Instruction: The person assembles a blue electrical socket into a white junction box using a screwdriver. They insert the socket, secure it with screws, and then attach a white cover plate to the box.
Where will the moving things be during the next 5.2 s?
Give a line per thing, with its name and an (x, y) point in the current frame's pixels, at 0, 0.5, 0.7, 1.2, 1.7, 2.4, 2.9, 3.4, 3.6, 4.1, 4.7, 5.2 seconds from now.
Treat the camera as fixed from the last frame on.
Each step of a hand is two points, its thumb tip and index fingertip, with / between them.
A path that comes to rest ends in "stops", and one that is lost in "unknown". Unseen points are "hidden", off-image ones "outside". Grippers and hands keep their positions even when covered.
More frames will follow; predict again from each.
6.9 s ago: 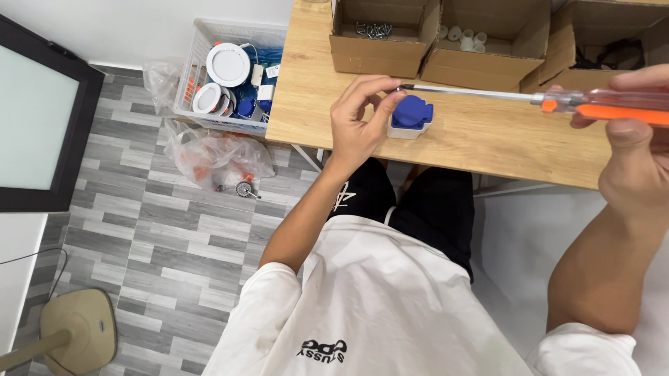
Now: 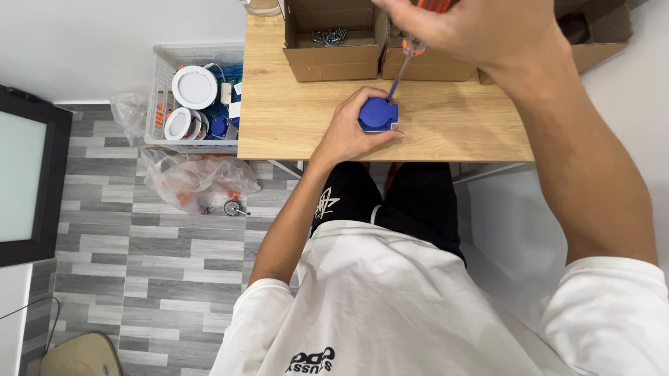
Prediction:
orange-handled screwdriver: hidden (418, 44) (413, 47) (408, 56) (391, 53) (398, 40) (443, 37) outside outside (401, 1) (431, 3) (507, 48)
small silver screw: hidden (387, 102) (387, 102) (383, 109) (377, 114) (380, 99) (384, 99) stops
small silver screw: hidden hidden hidden hidden hidden hidden hidden hidden hidden hidden (361, 26) (355, 59)
left hand: (403, 137)/(388, 100) (403, 137)/(388, 102) (403, 137)/(387, 103) (403, 138)/(387, 104) (403, 138)/(388, 102) (401, 132)/(384, 98) (400, 128)/(384, 95) (402, 127)/(383, 95) (402, 125)/(384, 96) (402, 122)/(386, 95) (404, 126)/(384, 94) (352, 104)/(339, 90)

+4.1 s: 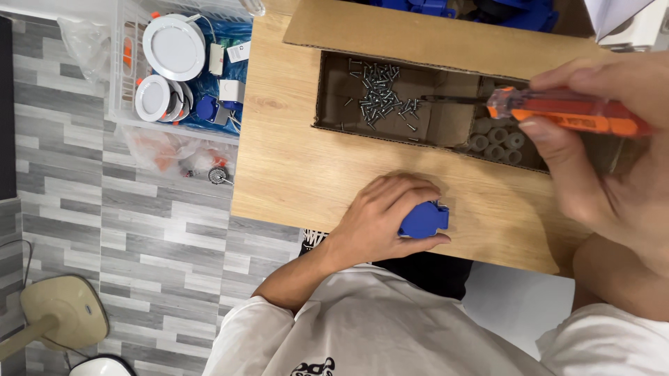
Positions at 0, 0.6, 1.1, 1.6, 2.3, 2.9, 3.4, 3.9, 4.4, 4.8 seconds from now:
orange-handled screwdriver: (507, 104) (546, 101) (625, 193) (530, 256) (510, 259) (494, 267) (486, 267) (473, 275) (540, 294) (620, 312)
small silver screw: hidden (427, 91) (403, 121) (392, 238) (387, 234) (359, 225) (360, 222) (357, 222) (389, 261) (470, 282)
left hand: (449, 241)/(437, 198) (451, 251)/(435, 199) (394, 231)/(380, 202) (392, 257)/(391, 238) (384, 250)/(385, 247) (358, 229)/(353, 222) (359, 231)/(354, 223) (358, 228)/(353, 221) (392, 273)/(384, 266) (429, 260)/(464, 248)
right hand: (537, 118)/(582, 77) (591, 115)/(603, 72) outside (580, 273)/(596, 268) (557, 274)/(574, 270) (525, 290)/(552, 287) (512, 289)/(541, 287) (489, 296)/(522, 309) (576, 328)/(629, 323) outside

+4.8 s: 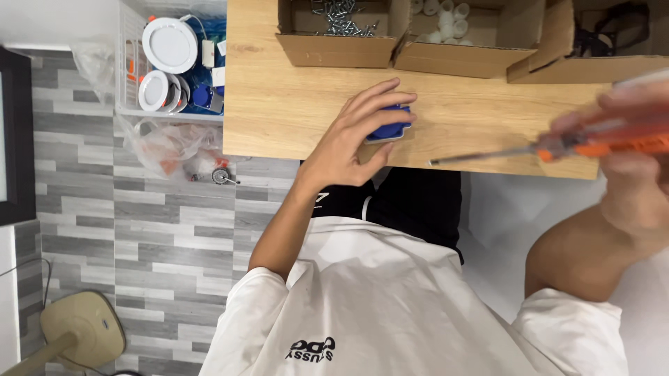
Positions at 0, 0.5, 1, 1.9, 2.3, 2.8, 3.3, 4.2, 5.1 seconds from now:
orange-handled screwdriver: (554, 147) (546, 80) (515, 71) (490, 61) (494, 64) (506, 70) (493, 52) (492, 52) (486, 61)
blue socket in white junction box: (389, 123) (412, 119) (411, 118) (411, 123) stops
small silver screw: (429, 163) (451, 117) (450, 107) (446, 114) (446, 114) (451, 112) (448, 115) (440, 113) (442, 113)
left hand: (388, 145)/(414, 122) (424, 135)/(436, 97) (435, 143)/(428, 93) (432, 149)/(430, 98) stops
right hand: (617, 143)/(607, 99) (572, 64)/outside (526, 60)/outside (479, 70)/(512, 36) (475, 65)/(526, 46) (516, 75)/outside (449, 67)/outside (444, 66)/(524, 6) (457, 71)/outside

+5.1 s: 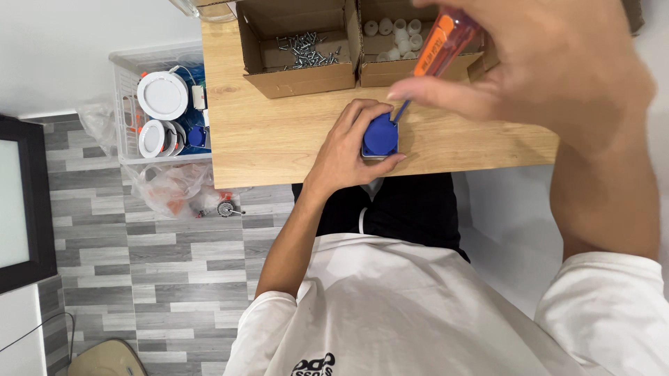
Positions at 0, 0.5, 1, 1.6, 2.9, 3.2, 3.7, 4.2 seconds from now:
orange-handled screwdriver: (422, 72) (427, 76) (434, 94) (422, 78) (420, 76) (434, 91) (401, 2) (368, 16)
right hand: (399, 85)/(439, 12) (403, 83)/(429, 18) (464, 93)/(422, 40) (389, 87)/(415, 29) (399, 82)/(441, 39) (427, 85)/(445, 80) (437, 14)/outside (381, 24)/outside

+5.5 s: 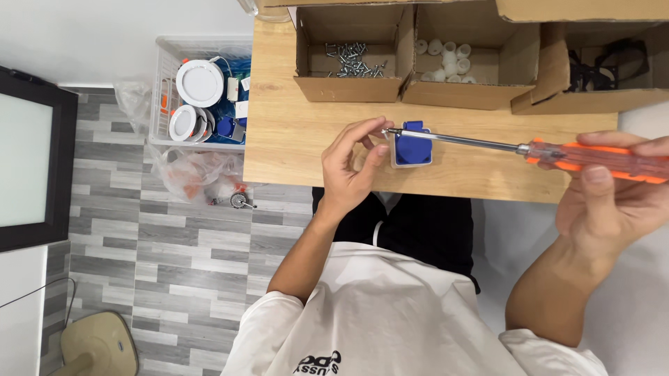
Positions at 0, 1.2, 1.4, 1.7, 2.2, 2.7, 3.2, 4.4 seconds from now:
orange-handled screwdriver: (538, 153) (497, 196) (497, 196) (492, 200) (515, 204) (574, 169) (520, 135) (491, 142)
blue socket in white junction box: (413, 146) (413, 146) (413, 146) (413, 146) (413, 146) (413, 148) (412, 158) (413, 164)
small silver screw: (386, 132) (371, 173) (371, 175) (372, 178) (385, 192) (439, 186) (439, 161) (440, 161)
left hand: (385, 145)/(381, 121) (375, 178)/(372, 171) (375, 178)/(373, 173) (373, 180)/(372, 177) (387, 197)/(387, 194) (414, 168)/(438, 147) (423, 176)/(433, 145) (435, 190)/(431, 145)
right hand: (597, 165)/(636, 148) (532, 212)/(567, 202) (528, 212)/(562, 206) (523, 216)/(546, 224) (549, 220)/(594, 205) (664, 173)/(632, 129) (576, 123)/(657, 64) (510, 147)/(534, 71)

